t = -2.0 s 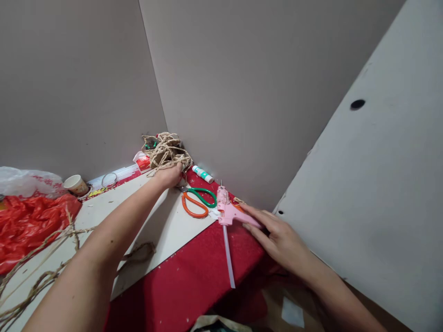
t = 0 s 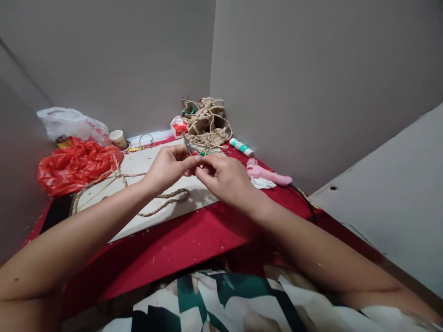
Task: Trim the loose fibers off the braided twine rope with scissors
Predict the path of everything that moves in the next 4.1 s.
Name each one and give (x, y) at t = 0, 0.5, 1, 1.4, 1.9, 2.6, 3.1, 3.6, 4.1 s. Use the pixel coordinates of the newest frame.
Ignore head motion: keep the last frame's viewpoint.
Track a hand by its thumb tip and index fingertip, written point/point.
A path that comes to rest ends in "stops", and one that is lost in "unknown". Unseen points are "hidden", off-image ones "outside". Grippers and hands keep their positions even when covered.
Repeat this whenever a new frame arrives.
small red-handled scissors: (190, 153) (172, 149) (176, 153) (174, 156) (177, 155) (179, 153) (219, 128) (240, 117) (206, 131)
long braided twine rope: (128, 184) (128, 184) (128, 184) (131, 198) (123, 185) (113, 198) (136, 199) (122, 177) (124, 175)
left hand: (205, 159)/(199, 164) (142, 169)/(143, 174) (140, 182)/(144, 181) (149, 175)/(149, 173) (140, 138)/(143, 140) (164, 186)/(162, 191) (150, 205)/(148, 184) unknown
right hand: (198, 168)/(196, 170) (161, 150)/(174, 166) (166, 154)/(170, 165) (164, 156)/(170, 168) (168, 154)/(171, 166) (169, 155)/(174, 163) (202, 128)/(208, 139) (222, 118)/(224, 132) (188, 135)/(199, 146)

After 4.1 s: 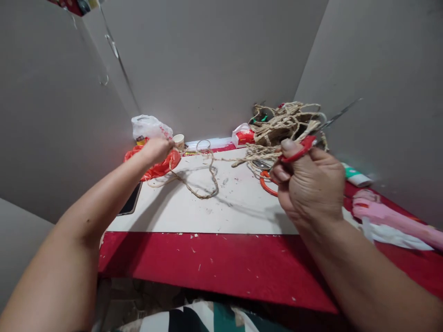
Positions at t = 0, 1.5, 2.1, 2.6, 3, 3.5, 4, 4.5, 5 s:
small red-handled scissors: (311, 140) (234, 178) (224, 204) (225, 211) (224, 212) (225, 216) (223, 212) (221, 225) (238, 195)
long braided twine rope: (187, 172) (171, 184) (176, 177) (181, 181) (179, 183) (180, 183) (179, 182) (159, 187) (175, 187)
left hand: (175, 149)/(173, 151) (206, 197)/(205, 199) (204, 200)/(204, 200) (204, 204)/(206, 203) (202, 205)/(205, 203) (207, 205)/(205, 204) (208, 202)/(206, 197) (208, 209)/(201, 217) (175, 179)/(171, 195)
right hand: (280, 142)/(290, 157) (223, 190)/(238, 204) (229, 215)/(238, 217) (228, 219)/(239, 219) (227, 222)/(238, 221) (229, 223)/(238, 224) (226, 220)/(235, 223) (225, 228)/(236, 233) (238, 203)/(254, 214)

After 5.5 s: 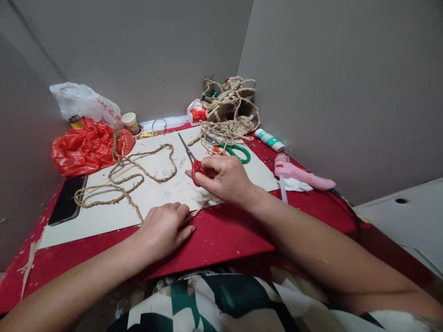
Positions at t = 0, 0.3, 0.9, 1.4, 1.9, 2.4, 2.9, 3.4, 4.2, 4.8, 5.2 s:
small red-handled scissors: (194, 163) (194, 163) (180, 188) (182, 186) (187, 175) (183, 184) (180, 190) stops
long braided twine rope: (130, 180) (133, 172) (123, 174) (122, 173) (123, 172) stops
left hand: (189, 225)/(185, 223) (185, 196)/(182, 204) (155, 183)/(156, 177) (156, 183)/(161, 177) (160, 192)/(166, 186) (154, 183)/(157, 176) (155, 187)/(158, 176) (157, 188)/(160, 181) (158, 186)/(155, 186) (160, 190)/(156, 186) (160, 191)/(155, 186)
right hand: (191, 172)/(209, 181) (193, 176)/(212, 185) (183, 196)/(195, 201) (186, 194)/(195, 200) (189, 184)/(203, 192) (185, 194)/(200, 198) (185, 199)/(195, 203) (185, 198)/(195, 197) (184, 199)/(198, 203) (181, 196)/(197, 208) (184, 189)/(200, 207)

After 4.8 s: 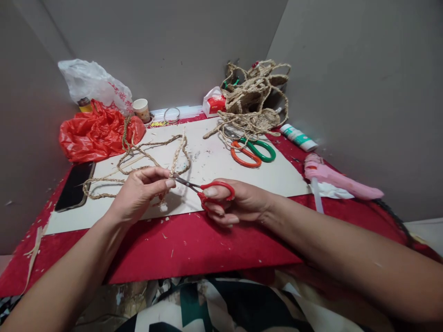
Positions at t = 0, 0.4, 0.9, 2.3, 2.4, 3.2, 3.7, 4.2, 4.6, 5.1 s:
small red-handled scissors: (201, 191) (201, 189) (202, 189) (225, 145) (234, 138) (224, 150) (192, 192) (193, 189) (194, 188) (197, 187)
left hand: (176, 184)/(171, 179) (176, 185)/(170, 178) (177, 186)/(169, 179) (191, 193)/(194, 192) (192, 195)/(193, 186) (171, 175)/(170, 173) (172, 176)/(173, 170) (172, 180)/(171, 171) (171, 181)/(170, 173) (161, 173)/(168, 168)
right hand: (203, 194)/(220, 208) (206, 185)/(223, 208) (206, 188)/(227, 203) (218, 149)/(209, 161) (222, 145)/(215, 155) (228, 149)/(209, 173) (200, 185)/(201, 224) (200, 183)/(203, 215) (199, 183)/(209, 212) (202, 184)/(206, 216)

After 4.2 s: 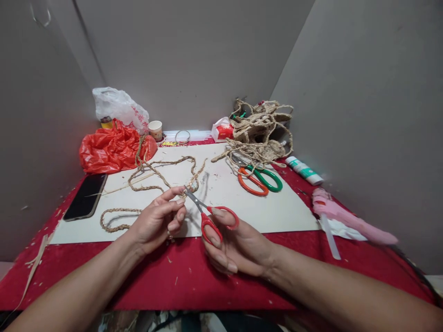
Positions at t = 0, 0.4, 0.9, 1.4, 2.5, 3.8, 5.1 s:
small red-handled scissors: (206, 214) (207, 213) (211, 212) (210, 210) (207, 215) (222, 183) (201, 223)
left hand: (185, 202)/(185, 192) (184, 203)/(183, 194) (176, 194)/(182, 189) (185, 201)/(186, 197) (183, 205)/(186, 197) (196, 213)/(196, 209) (186, 202)/(189, 194)
right hand: (213, 209)/(215, 242) (212, 209)/(221, 239) (216, 211)/(218, 243) (214, 210)/(214, 245) (214, 212)/(221, 247) (223, 188)/(207, 197) (204, 223)/(206, 255)

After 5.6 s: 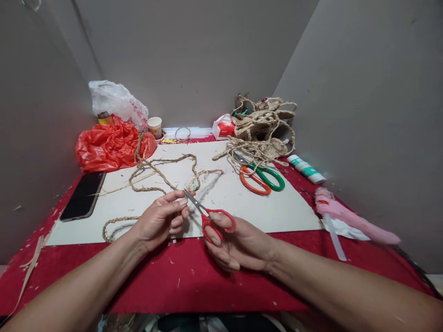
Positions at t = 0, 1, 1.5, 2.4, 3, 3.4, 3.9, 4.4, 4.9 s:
small red-handled scissors: (205, 214) (204, 214) (204, 212) (205, 215) (209, 216) (206, 218) (220, 200) (216, 160) (221, 135)
long braided twine rope: (153, 177) (150, 177) (151, 178) (150, 179) (150, 180) (150, 180) (150, 180) (146, 182) (142, 184)
left hand: (189, 204)/(188, 198) (186, 200)/(193, 192) (191, 204)/(196, 203) (193, 204)/(199, 199) (194, 206)/(196, 204) (197, 208)/(201, 208) (197, 206)/(198, 197) (194, 207)/(193, 193) (191, 206)/(191, 217)
right hand: (211, 214)/(215, 241) (203, 228)/(218, 232) (208, 222)/(218, 224) (210, 226)/(222, 231) (213, 223)/(225, 233) (212, 227)/(225, 232) (210, 208)/(230, 223) (213, 150)/(203, 167) (218, 116)/(205, 144)

